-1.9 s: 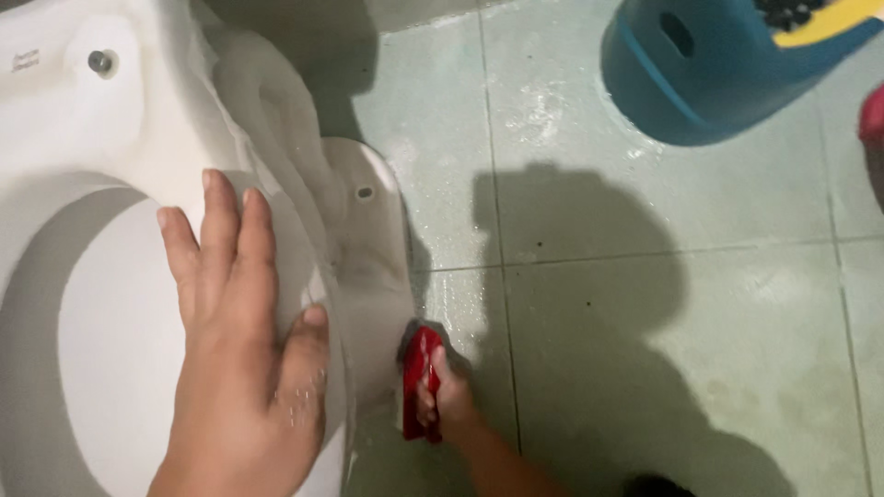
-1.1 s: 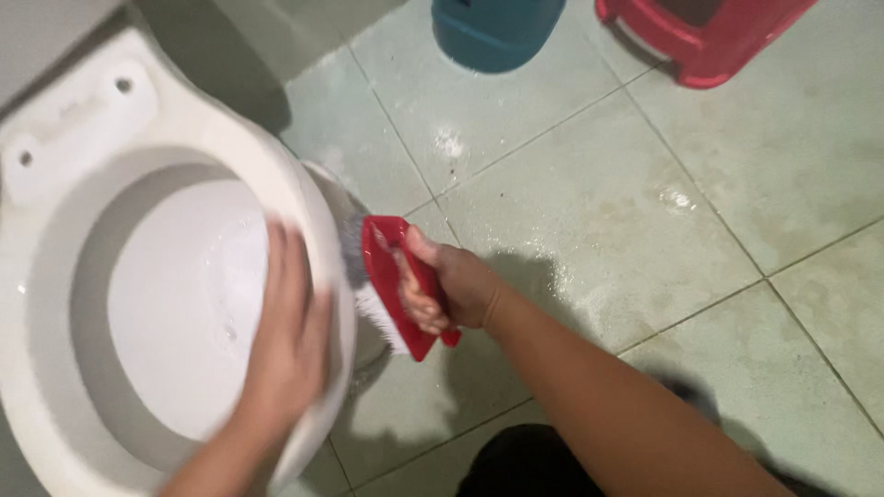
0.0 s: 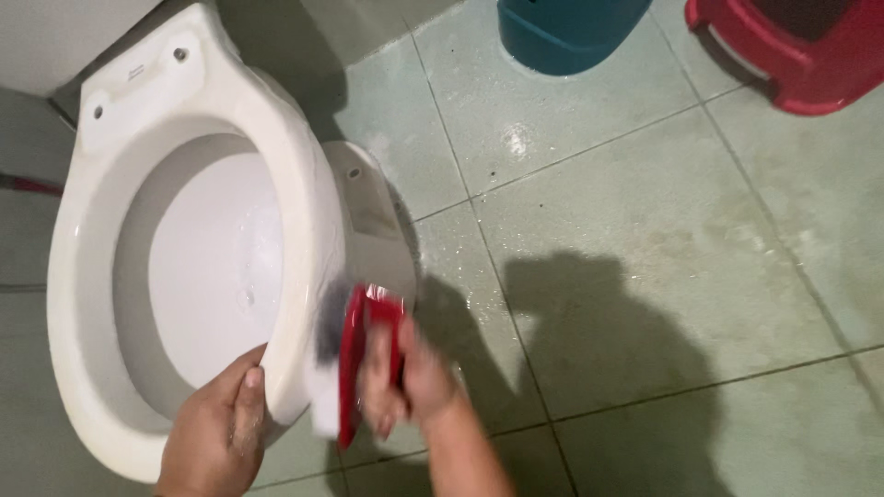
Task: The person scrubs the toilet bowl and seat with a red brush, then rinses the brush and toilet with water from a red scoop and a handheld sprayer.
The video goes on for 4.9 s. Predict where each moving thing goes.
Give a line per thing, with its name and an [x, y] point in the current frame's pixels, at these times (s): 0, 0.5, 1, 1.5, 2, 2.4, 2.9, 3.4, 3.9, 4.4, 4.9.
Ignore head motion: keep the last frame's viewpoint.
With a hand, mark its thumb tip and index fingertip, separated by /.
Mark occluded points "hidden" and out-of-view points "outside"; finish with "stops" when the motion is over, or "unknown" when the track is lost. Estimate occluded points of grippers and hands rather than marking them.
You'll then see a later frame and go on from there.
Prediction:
red scrub brush: [354, 362] [374, 324] [385, 300] [402, 270] [380, 350] [374, 341] [388, 345] [114, 330] outside [215, 404] [300, 346]
left hand: [254, 366]/[269, 348] [244, 350]/[253, 342] [263, 341]/[269, 334] [263, 339]/[267, 332] [265, 345]/[275, 329] [274, 345]/[284, 327] [248, 379]/[267, 347] [122, 442]/[104, 391] outside [149, 431]/[198, 390] [278, 347]/[304, 330]
right hand: [424, 302]/[398, 354] [390, 285]/[383, 304] [403, 267]/[400, 277] [405, 262]/[411, 275] [400, 331]/[395, 337] [381, 327]/[372, 333] [390, 322]/[371, 320] [69, 302]/[112, 283] outside outside/[196, 413] [172, 477]/[201, 405]

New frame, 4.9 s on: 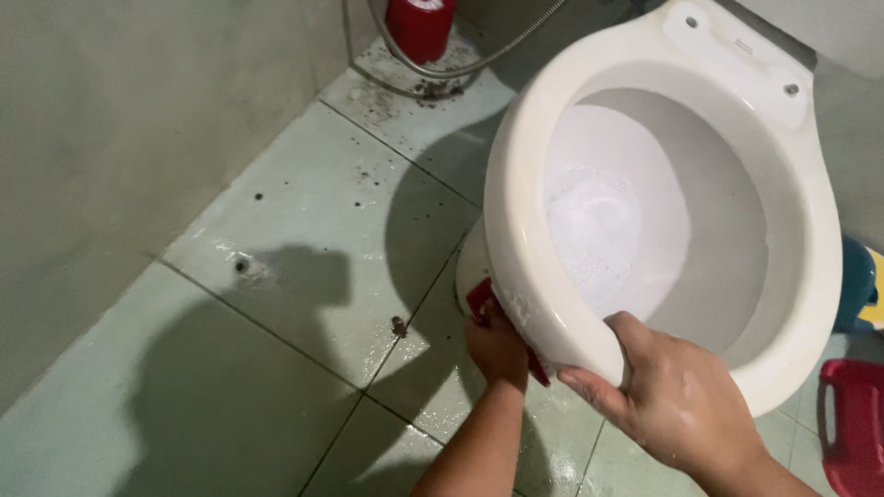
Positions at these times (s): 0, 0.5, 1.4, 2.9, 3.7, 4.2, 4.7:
red scrub brush: [495, 315] [458, 304] [437, 311] [500, 217] [494, 255] [526, 189] [492, 188]
left hand: [488, 301]/[496, 305] [453, 265]/[446, 280] [443, 289]/[429, 286] [510, 174]/[508, 212] [498, 230]/[483, 250] [532, 187]/[525, 190] [516, 160]/[522, 173]
right hand: [566, 372]/[618, 347] [588, 395]/[623, 353] [573, 387]/[608, 350] [632, 112]/[637, 27] [596, 69]/[597, 89] [576, 62]/[582, 71] [591, 50]/[604, 51]

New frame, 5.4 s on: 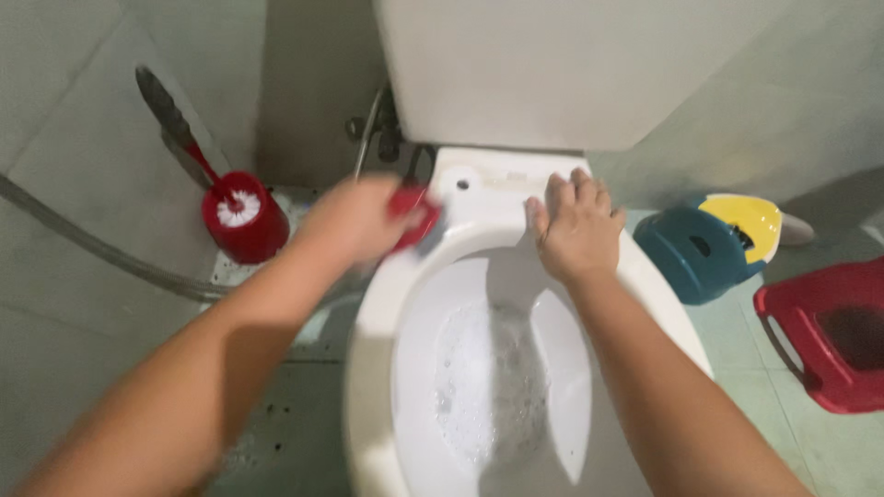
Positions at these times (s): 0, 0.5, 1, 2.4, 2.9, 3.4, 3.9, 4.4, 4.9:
red scrub brush: [409, 218] [443, 214] [394, 280] [437, 290] [459, 269] [468, 263] [447, 280] [435, 303] [423, 346]
left hand: [418, 218]/[393, 215] [445, 218]/[443, 215] [444, 285]/[442, 274] [397, 276]/[384, 248] [400, 278]/[388, 249] [398, 279]/[390, 250] [391, 269]/[393, 246] stops
right hand: [532, 205]/[557, 181] [528, 206]/[556, 181] [529, 230]/[546, 202] [439, 274]/[446, 271] [460, 269]/[465, 268] [450, 272]/[454, 273] [426, 287]/[429, 291] [422, 308]/[422, 318] [419, 331]/[416, 341]

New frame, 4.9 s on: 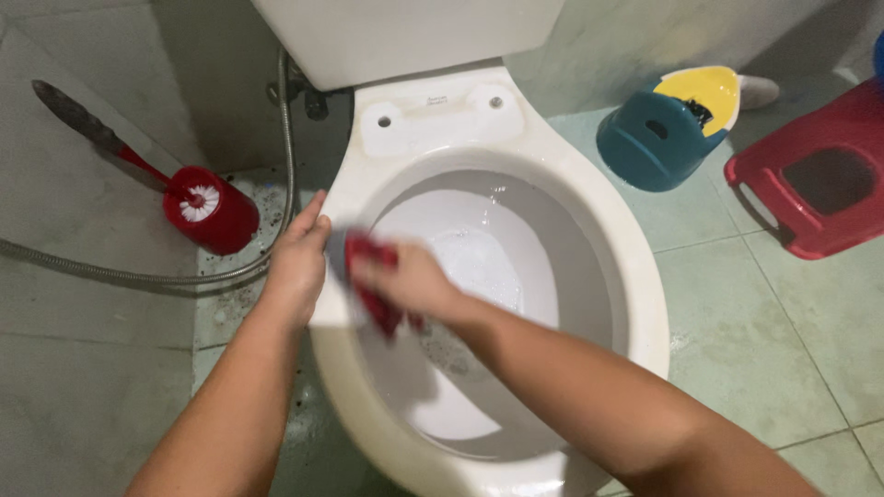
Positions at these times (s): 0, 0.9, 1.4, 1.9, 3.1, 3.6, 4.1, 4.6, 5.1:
red scrub brush: [370, 280] [455, 343] [560, 416] [649, 308] [526, 215] [439, 235] [490, 420] [494, 237] [428, 392]
left hand: [326, 216]/[326, 193] [352, 243]/[313, 219] [356, 253]/[308, 231] [356, 255]/[310, 236] [355, 256]/[312, 234] [354, 255]/[313, 235] [358, 262]/[316, 242] [353, 256]/[309, 237] [355, 257]/[308, 239]
right hand: [361, 267]/[365, 278] [400, 316]/[420, 324] [479, 448]/[501, 409] [588, 358]/[577, 338] [512, 219]/[521, 216] [417, 221]/[428, 211] [484, 441]/[467, 406] [491, 252]/[497, 244] [402, 382]/[420, 372]

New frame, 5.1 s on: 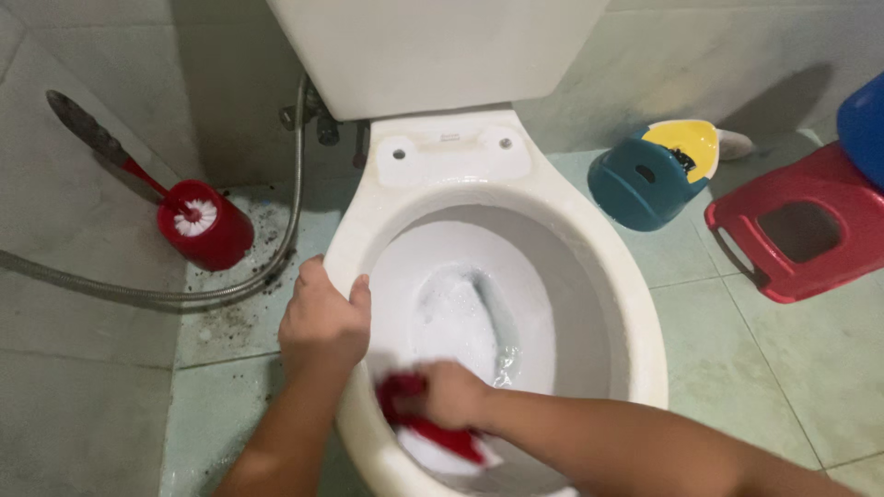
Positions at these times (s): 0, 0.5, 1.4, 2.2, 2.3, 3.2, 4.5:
red scrub brush: [425, 418] [402, 367] [444, 303] outside outside outside [746, 89]
red water scoop: hidden hidden hidden outside outside outside [803, 158]
left hand: [363, 280]/[317, 261] [366, 279]/[324, 260] [356, 281]/[305, 254] [558, 414]/[498, 365] [790, 351]/[697, 296] outside [770, 101]/[759, 104]
right hand: [400, 408]/[417, 397] [402, 370]/[407, 370] [431, 308]/[440, 298] outside outside outside [810, 162]/[805, 181]

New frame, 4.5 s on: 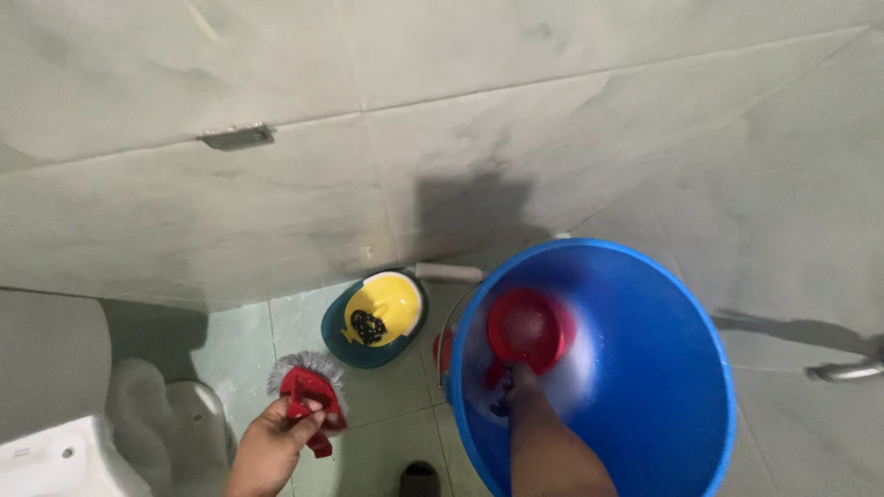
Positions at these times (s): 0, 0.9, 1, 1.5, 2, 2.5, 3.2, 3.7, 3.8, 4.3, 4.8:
red scrub brush: [309, 398] [291, 424] [273, 440] outside outside outside outside outside outside outside outside
red water scoop: [528, 331] [532, 367] [523, 367] [587, 338] [44, 198] hidden hidden hidden hidden hidden hidden
left hand: [315, 419]/[316, 412] [305, 446]/[307, 432] [290, 460]/[292, 444] outside outside outside outside outside outside outside outside
right hand: [503, 357]/[504, 367] [517, 389]/[517, 401] [525, 395]/[527, 411] [580, 399]/[586, 407] [147, 447]/[169, 423] unknown

